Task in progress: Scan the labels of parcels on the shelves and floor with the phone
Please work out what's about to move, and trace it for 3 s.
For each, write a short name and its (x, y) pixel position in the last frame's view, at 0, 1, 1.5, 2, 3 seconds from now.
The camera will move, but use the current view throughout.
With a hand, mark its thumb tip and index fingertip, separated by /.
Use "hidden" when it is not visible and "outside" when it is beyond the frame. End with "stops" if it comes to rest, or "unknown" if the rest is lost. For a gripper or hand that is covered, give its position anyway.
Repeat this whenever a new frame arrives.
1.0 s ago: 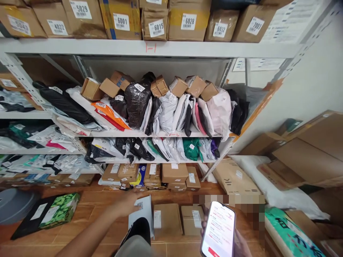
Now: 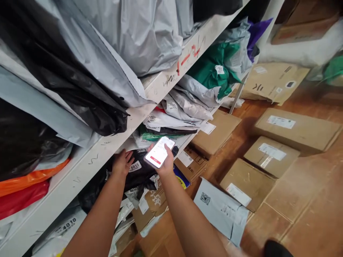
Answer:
smartphone: (160, 152) (156, 169) (162, 178) (166, 182) (197, 215)
white plastic mailer with blue print: (165, 133) (165, 133) (165, 133) (165, 133) (153, 145)
right hand: (162, 144)/(158, 144) (158, 161)/(151, 158) (163, 169)/(154, 170) (177, 168)/(157, 173) (195, 201)/(188, 205)

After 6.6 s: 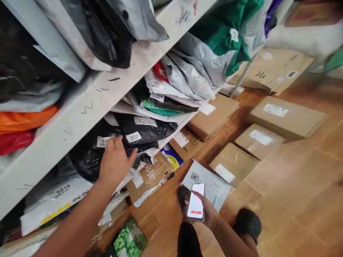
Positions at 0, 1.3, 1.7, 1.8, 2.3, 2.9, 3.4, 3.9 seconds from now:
smartphone: (196, 201) (202, 118) stops
white plastic mailer with blue print: (138, 111) (136, 113) (134, 101) (136, 100) (142, 104) (149, 103) (144, 109) (138, 117)
left hand: (134, 149)/(124, 137) (125, 113)/(123, 108) (141, 107)/(140, 103) (144, 108)/(140, 102) (137, 111)/(133, 104) (144, 108)/(137, 97) unknown
right hand: (191, 192)/(191, 194) (180, 134)/(182, 132) (139, 120)/(138, 108) (140, 119)/(140, 105) (146, 104)/(145, 99) (146, 93)/(145, 91) (146, 96)/(144, 92) (164, 137)/(160, 130)

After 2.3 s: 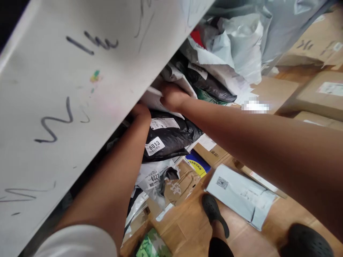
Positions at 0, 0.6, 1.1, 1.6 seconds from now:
white plastic mailer with blue print: (156, 101) (166, 98) (162, 107) (157, 119)
left hand: (149, 111)/(143, 103) (157, 107)/(148, 93) unknown
right hand: (163, 100)/(159, 94) (163, 84)/(160, 82) (164, 88)/(159, 84) (193, 144)/(186, 134)

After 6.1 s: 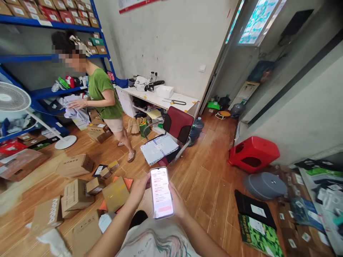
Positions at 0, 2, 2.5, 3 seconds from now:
smartphone: (161, 192) (150, 145) (152, 143) (155, 142)
left hand: (152, 172)/(159, 176) (138, 150)/(137, 154) stops
right hand: (167, 181)/(162, 178) (154, 143)/(152, 145) unknown

